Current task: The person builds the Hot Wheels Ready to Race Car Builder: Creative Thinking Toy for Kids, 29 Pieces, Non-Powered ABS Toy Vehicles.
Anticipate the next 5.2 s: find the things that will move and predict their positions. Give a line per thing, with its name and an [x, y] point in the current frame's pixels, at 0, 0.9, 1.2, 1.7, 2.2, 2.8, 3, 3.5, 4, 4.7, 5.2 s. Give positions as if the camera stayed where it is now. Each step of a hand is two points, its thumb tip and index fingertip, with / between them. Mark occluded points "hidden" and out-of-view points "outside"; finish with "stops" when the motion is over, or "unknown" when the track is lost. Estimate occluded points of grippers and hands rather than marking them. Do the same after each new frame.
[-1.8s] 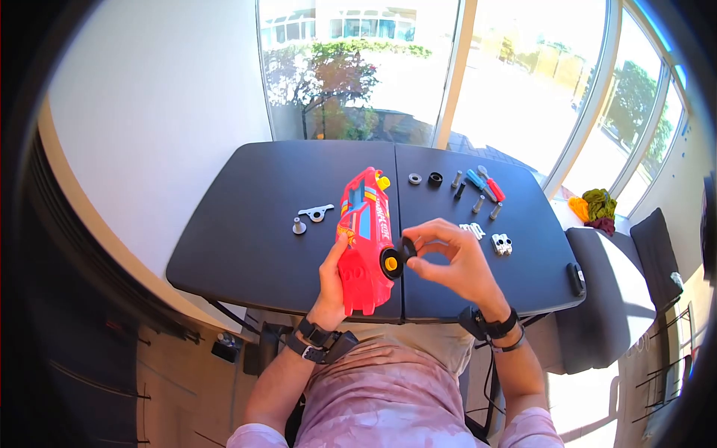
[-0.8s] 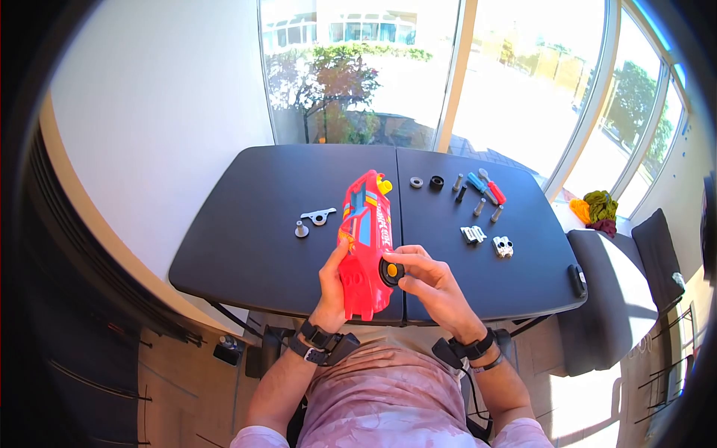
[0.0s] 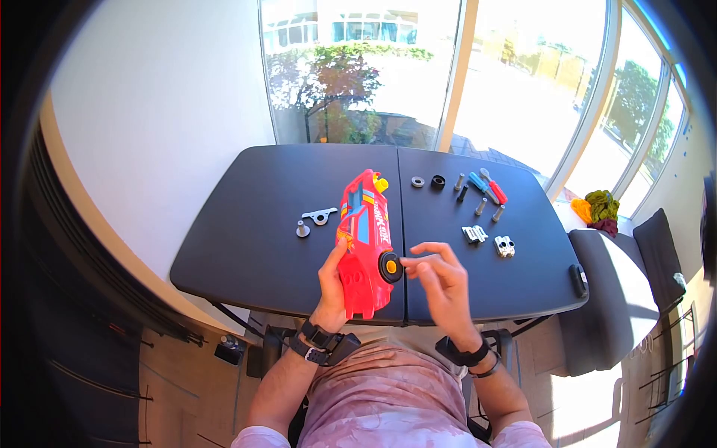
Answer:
black wheel rim ring: [391, 267] [392, 269] [391, 267] [389, 264] [394, 271] [395, 271] [396, 272] [396, 273] [406, 282] [402, 275] [401, 275]
black toy bolt: [462, 194] [436, 198] [428, 199] [404, 264] [399, 271] [398, 270] [399, 272] [399, 273] [410, 282] [406, 275] [405, 274]
black toy tire: [438, 181] [438, 181] [438, 181] [438, 181] [438, 181] [438, 181] [438, 181] [438, 181] [438, 181] [434, 183] [413, 177]
left hand: [338, 237]/[368, 235] [340, 238]/[369, 236] [340, 236]/[369, 233] [336, 236]/[368, 234] [341, 239]/[371, 237] [342, 239]/[372, 238] [343, 239]/[372, 237] [343, 240]/[370, 238] [356, 245]/[373, 238] [349, 241]/[371, 240] [350, 242]/[370, 239]
right hand: [421, 266]/[406, 263] [462, 198]/[456, 197] [431, 204]/[427, 196] [419, 272]/[410, 253] [410, 275]/[415, 267] [411, 272]/[418, 273] [407, 274]/[415, 269] [402, 285]/[411, 271] [410, 222]/[416, 234] [437, 186]/[436, 181] [415, 186]/[419, 171]

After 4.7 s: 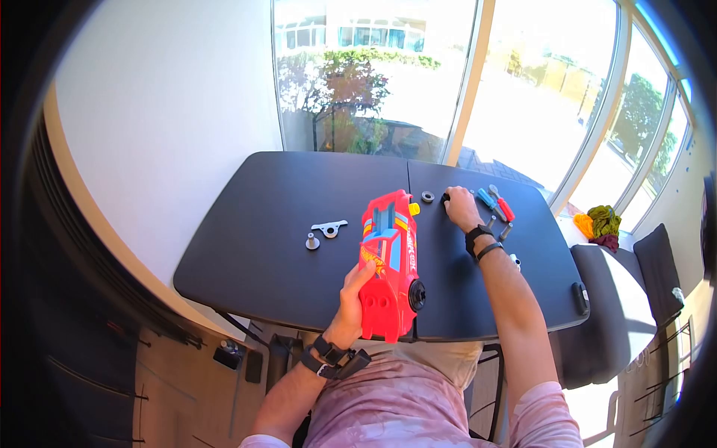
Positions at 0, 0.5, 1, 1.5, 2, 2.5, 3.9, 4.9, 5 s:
black toy tire: [446, 199] [431, 197] [414, 207] stops
gray wheel rim ring: [428, 197] [428, 197] [428, 197] [428, 197] [429, 189] [425, 205] [420, 207] stops
right hand: [448, 202]/[447, 196] [432, 205]/[436, 189] [450, 198]/[443, 231] [435, 195]/[430, 191] [431, 200]/[432, 193] [424, 217]/[427, 191] [416, 214]/[417, 196] [474, 172]/[469, 175] [475, 176]/[475, 169]

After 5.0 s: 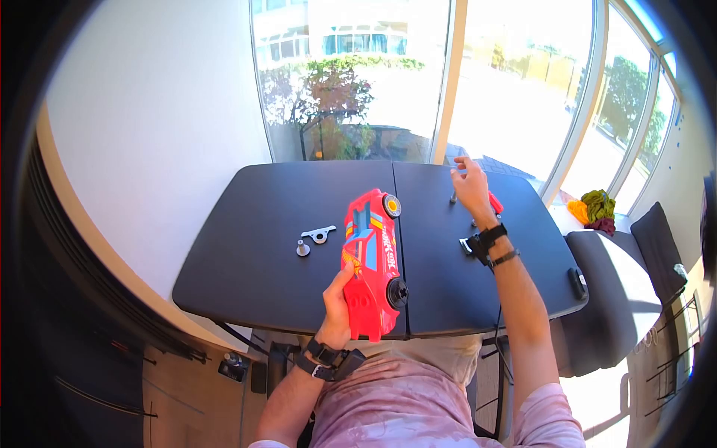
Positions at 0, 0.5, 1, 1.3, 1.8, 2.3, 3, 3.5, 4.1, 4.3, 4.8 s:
black toy tire: [390, 206] [392, 207] [392, 206] [394, 207] [398, 209] [399, 210] [406, 213] [406, 213] [399, 210] stops
gray wheel rim ring: [392, 206] [394, 206] [395, 206] [396, 206] [400, 208] [401, 210] [408, 213] [408, 213] [402, 210] stops
gray toy bolt: [454, 197] [440, 197] [422, 196] [403, 203] [404, 208] [406, 209] [412, 212] [413, 212] [405, 210] stops
left hand: [346, 262]/[371, 259] [345, 261]/[373, 259] [348, 263]/[374, 260] [350, 263]/[373, 259] [350, 264]/[374, 258] [355, 265]/[372, 258] [360, 267]/[376, 261] [361, 267]/[376, 261] [354, 265]/[372, 259] stops
right hand: [456, 171]/[456, 164] [454, 194]/[452, 194] [423, 191]/[430, 185] [409, 208]/[413, 201] [420, 205]/[414, 198] [425, 220]/[417, 207] [414, 222]/[413, 208] [416, 222]/[415, 208] [432, 209]/[426, 191] [460, 193]/[455, 180] [490, 191]/[484, 181]

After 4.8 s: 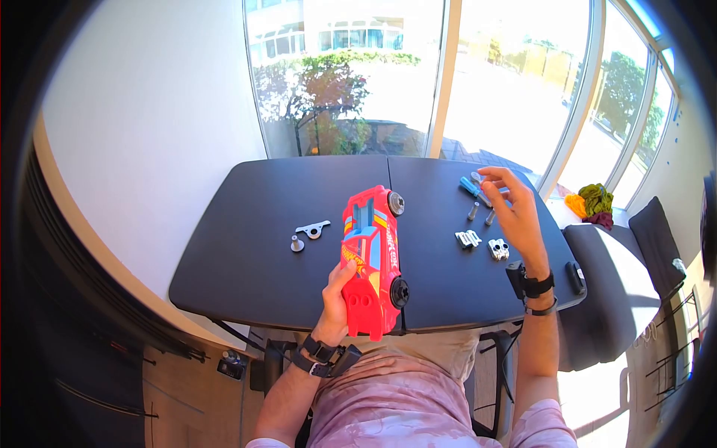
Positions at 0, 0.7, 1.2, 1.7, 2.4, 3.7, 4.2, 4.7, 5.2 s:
gray toy bolt: [490, 218] [490, 218] [490, 218] [490, 218] [490, 218] [491, 217] [453, 237] [399, 286] [398, 286]
chrome engine piece with two holes: [499, 249] [499, 249] [499, 249] [499, 249] [456, 253] [374, 282] [374, 285] [380, 290] [384, 288]
left hand: [346, 259]/[369, 255] [354, 261]/[369, 242] [354, 261]/[358, 240] [347, 260]/[358, 240] [352, 255]/[355, 236] [363, 271]/[360, 240] [368, 274]/[356, 238] [370, 276]/[352, 237] [374, 277]/[353, 237]
right hand: [487, 184]/[482, 174] [483, 227]/[482, 222] [478, 240]/[476, 232] [504, 243]/[511, 232] [448, 260]/[464, 245] [488, 216]/[494, 213] [450, 250]/[451, 234] [406, 294]/[404, 278] [394, 300]/[402, 283]

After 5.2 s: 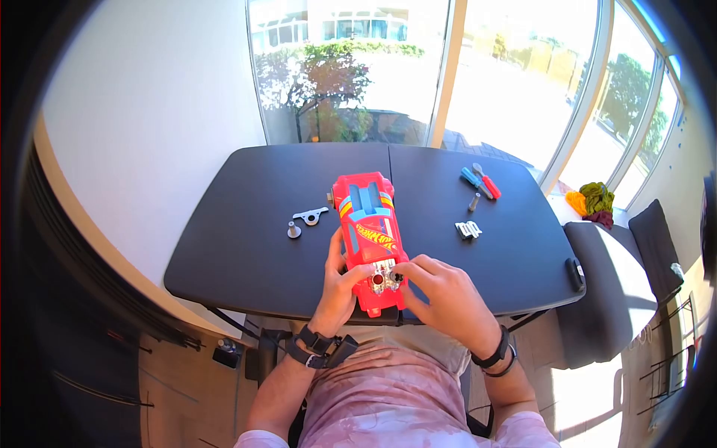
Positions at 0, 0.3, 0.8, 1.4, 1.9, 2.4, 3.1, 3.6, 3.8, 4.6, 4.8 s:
gray toy bolt: [474, 202] [474, 202] [474, 202] [474, 202] [474, 202] [474, 202] [458, 198] [443, 195] [402, 251] [378, 281] [376, 280]
left hand: [373, 266]/[352, 223] [374, 266]/[353, 224] [375, 268]/[354, 224] [374, 267]/[353, 223] [373, 267]/[353, 224] [374, 267]/[353, 224] [370, 264]/[355, 226] [370, 263]/[356, 227] [368, 262]/[356, 227] [357, 252]/[354, 224] [357, 252]/[354, 224]
right hand: [393, 290]/[403, 273] [390, 290]/[407, 273] [387, 287]/[407, 275] [392, 285]/[412, 279] [398, 291]/[413, 279] [387, 283]/[405, 278] [477, 204]/[470, 198] [442, 201]/[448, 197] [411, 254]/[422, 245] [381, 292]/[385, 273] [379, 289]/[386, 273]

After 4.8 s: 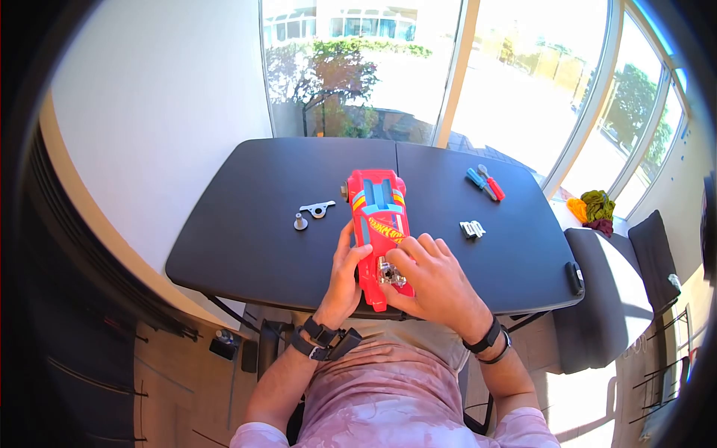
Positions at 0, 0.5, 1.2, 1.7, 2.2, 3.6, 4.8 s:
gray toy bolt: [388, 272] [390, 275] [389, 280] [388, 284] [386, 278] [385, 279] [384, 292]
chrome engine piece with two holes: [391, 272] [393, 275] [386, 276] [389, 277] [386, 273] [392, 277] [393, 288]
ribbed chrome engine piece: [472, 230] [472, 230] [472, 230] [472, 230] [472, 230] [460, 211] [396, 200]
left hand: [367, 245]/[363, 217] [370, 247]/[366, 218] [369, 247]/[367, 217] [367, 248]/[367, 219] [367, 247]/[367, 219] [374, 251]/[366, 218] [378, 259]/[376, 220]
right hand: [388, 282]/[396, 266] [387, 280]/[395, 265] [386, 287]/[394, 272] [383, 291]/[393, 276] [385, 288]/[392, 274] [467, 222]/[466, 216] [397, 199]/[397, 187]

